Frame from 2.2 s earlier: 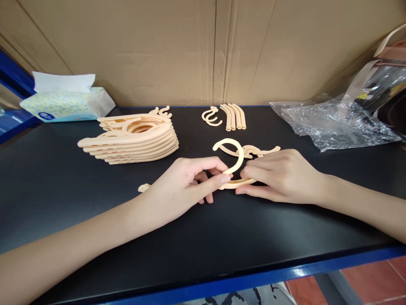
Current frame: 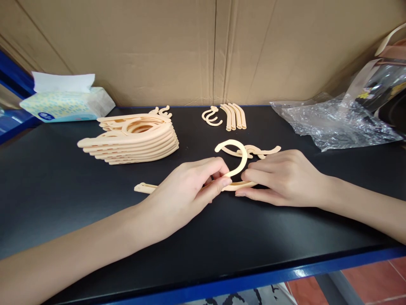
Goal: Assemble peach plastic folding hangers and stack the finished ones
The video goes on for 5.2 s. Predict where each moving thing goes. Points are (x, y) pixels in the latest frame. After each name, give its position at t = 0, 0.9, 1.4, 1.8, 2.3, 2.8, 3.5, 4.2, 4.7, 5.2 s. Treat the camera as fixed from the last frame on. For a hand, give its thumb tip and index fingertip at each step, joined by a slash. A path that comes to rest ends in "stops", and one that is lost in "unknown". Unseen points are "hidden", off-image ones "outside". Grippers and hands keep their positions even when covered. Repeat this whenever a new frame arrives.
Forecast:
peach plastic hanger hook: (243, 152) (238, 148) (236, 148) (238, 148) (232, 146) (235, 148) (242, 150) stops
left hand: (230, 178)/(224, 189) (230, 175)/(220, 188) (229, 170)/(218, 185) (229, 171)/(219, 187) (230, 172)/(218, 189) (230, 174)/(218, 192) (232, 179)/(223, 193) stops
right hand: (238, 190)/(254, 184) (238, 189)/(254, 187) (237, 190)/(254, 188) (235, 191)/(255, 187) (237, 189)/(250, 185) (236, 189)/(249, 184) (238, 190)/(251, 184) (239, 193)/(249, 188) stops

